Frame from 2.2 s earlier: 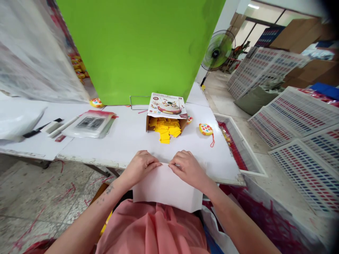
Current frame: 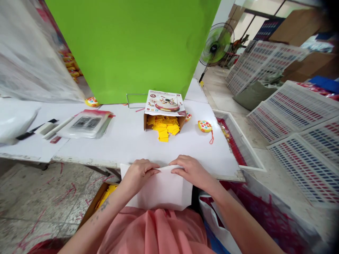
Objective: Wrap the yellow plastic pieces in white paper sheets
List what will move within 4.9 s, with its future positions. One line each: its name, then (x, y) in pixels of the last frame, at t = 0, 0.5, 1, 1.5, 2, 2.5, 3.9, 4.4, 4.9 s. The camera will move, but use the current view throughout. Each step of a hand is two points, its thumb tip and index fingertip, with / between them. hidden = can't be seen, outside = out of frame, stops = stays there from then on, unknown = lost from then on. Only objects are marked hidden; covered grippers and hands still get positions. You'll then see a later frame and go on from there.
glossy white paper sheet: (160, 189) (160, 191) (158, 190) (150, 185) (148, 176) (148, 175) (116, 178) (115, 177) (125, 179)
left hand: (158, 170)/(160, 168) (159, 172)/(158, 173) (163, 169)/(161, 170) (152, 160)/(152, 163) (158, 160)/(157, 163) (158, 158)/(155, 164) (133, 157)/(137, 162) (135, 155)/(138, 161) (144, 155)/(147, 161)
right hand: (172, 171)/(170, 166) (172, 172)/(170, 172) (167, 168)/(166, 169) (165, 162)/(166, 164) (167, 158)/(164, 154) (167, 157)/(167, 159) (146, 155)/(141, 150) (148, 158)/(142, 150) (157, 155)/(152, 151)

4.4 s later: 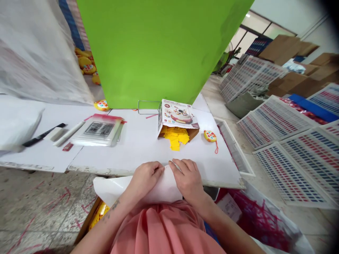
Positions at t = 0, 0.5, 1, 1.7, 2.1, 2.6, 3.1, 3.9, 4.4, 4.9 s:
glossy white paper sheet: (146, 189) (154, 191) (164, 185) (162, 184) (162, 184) (161, 185) (161, 185) (161, 186) (162, 188) (162, 190)
left hand: (162, 168)/(163, 173) (169, 167)/(170, 172) (176, 162)/(176, 165) (175, 164)/(174, 166) (176, 165)/(174, 168) (173, 165)/(172, 171) (174, 164)/(173, 169) (174, 164)/(172, 170) (178, 169)/(178, 167) (177, 168)/(177, 169)
right hand: (174, 170)/(167, 162) (180, 167)/(176, 163) (183, 162)/(181, 162) (215, 166)/(221, 157) (184, 165)/(181, 157) (181, 163)/(180, 165) (180, 164)/(178, 164) (180, 166)/(179, 165) (183, 166)/(180, 164) (182, 167)/(180, 167)

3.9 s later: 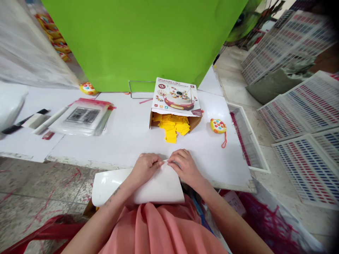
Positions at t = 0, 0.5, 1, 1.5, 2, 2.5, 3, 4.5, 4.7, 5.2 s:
glossy white paper sheet: (143, 186) (143, 189) (143, 191) (146, 186) (146, 184) (145, 186) (146, 185) (147, 186) (147, 188) (157, 195)
flat yellow plastic piece: (183, 129) (183, 129) (183, 129) (183, 129) (183, 129) (183, 129) (183, 129) (175, 141) (178, 149) (174, 166)
left hand: (162, 162)/(161, 167) (167, 167)/(168, 164) (166, 165)/(167, 167) (163, 167)/(163, 166) (159, 163)/(161, 168) (160, 164)/(161, 168) (160, 162)/(162, 166) (161, 162)/(165, 160) (162, 161)/(161, 150) (173, 169)/(172, 164)
right hand: (170, 163)/(169, 162) (174, 164)/(170, 161) (173, 165)/(170, 165) (179, 163)/(178, 165) (178, 165)/(172, 159) (176, 164)/(170, 162) (174, 163)/(173, 158) (176, 149)/(171, 137) (185, 144)/(180, 130) (177, 155)/(169, 140)

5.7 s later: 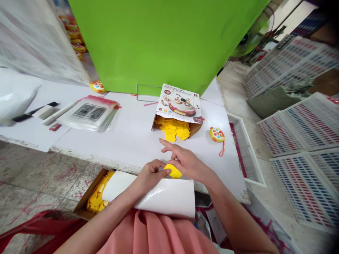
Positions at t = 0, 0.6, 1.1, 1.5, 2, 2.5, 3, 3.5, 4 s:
flat yellow plastic piece: (173, 171) (166, 162) (166, 165) (165, 165) (164, 165) (163, 166) (164, 167) (164, 166) (167, 167)
left hand: (171, 170)/(170, 171) (164, 161)/(166, 157) (166, 165)/(167, 159) (166, 166)/(167, 161) (164, 162)/(167, 161) (163, 161)/(165, 163) (163, 163)/(165, 165) (161, 162)/(164, 164) (161, 160)/(165, 166)
right hand: (173, 161)/(163, 140) (174, 159)/(173, 143) (172, 157)/(171, 160) (170, 158)/(169, 160) (169, 158)/(169, 160) (168, 159)/(168, 161) (168, 161)/(170, 161) (170, 160)/(173, 156) (173, 157)/(172, 162)

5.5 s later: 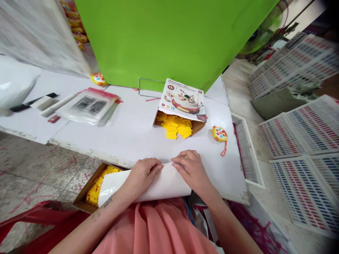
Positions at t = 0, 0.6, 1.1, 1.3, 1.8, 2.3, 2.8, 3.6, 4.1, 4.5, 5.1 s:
glossy white paper sheet: (150, 186) (149, 185) (149, 184) (149, 184) (151, 187) (156, 196) stops
flat yellow plastic piece: (171, 134) (171, 134) (171, 134) (170, 134) (173, 140) (170, 162) (170, 167) (170, 168) (169, 168) (168, 169) (171, 169)
left hand: (162, 166)/(163, 169) (160, 164)/(162, 169) (159, 164)/(161, 168) (159, 165)/(160, 168) (159, 161)/(159, 151) (168, 164)/(170, 159) (167, 169)/(171, 162) stops
right hand: (176, 164)/(172, 161) (173, 164)/(172, 161) (177, 147)/(173, 144) (177, 139)/(168, 130) (180, 141)/(184, 129) (180, 158)/(180, 149) (174, 157)/(174, 160) (174, 158)/(174, 161) (173, 158)/(172, 161) stops

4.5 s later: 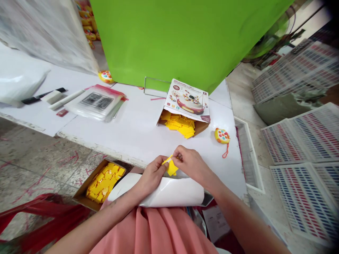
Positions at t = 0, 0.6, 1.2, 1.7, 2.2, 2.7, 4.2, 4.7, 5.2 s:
glossy white paper sheet: (159, 191) (159, 191) (152, 188) (154, 181) (154, 181) (154, 179) (155, 179) (156, 181) (164, 198)
flat yellow plastic piece: (171, 167) (174, 167) (83, 182) hidden hidden hidden hidden hidden hidden
flat yellow plastic piece: hidden hidden hidden hidden hidden hidden hidden (173, 130) (173, 164)
left hand: (169, 163)/(173, 163) (168, 164)/(172, 161) (165, 165)/(163, 170) (163, 164)/(162, 168) (163, 162)/(162, 167) (163, 160)/(163, 165) (165, 163)/(164, 164) (161, 159)/(165, 160) (171, 168)/(173, 161)
right hand: (175, 158)/(175, 157) (175, 157)/(174, 159) (170, 164)/(163, 157) (179, 163)/(174, 160) (174, 162)/(171, 161) (173, 161)/(170, 158) (177, 139)/(174, 129) (177, 134)/(171, 125) (178, 156)/(178, 139)

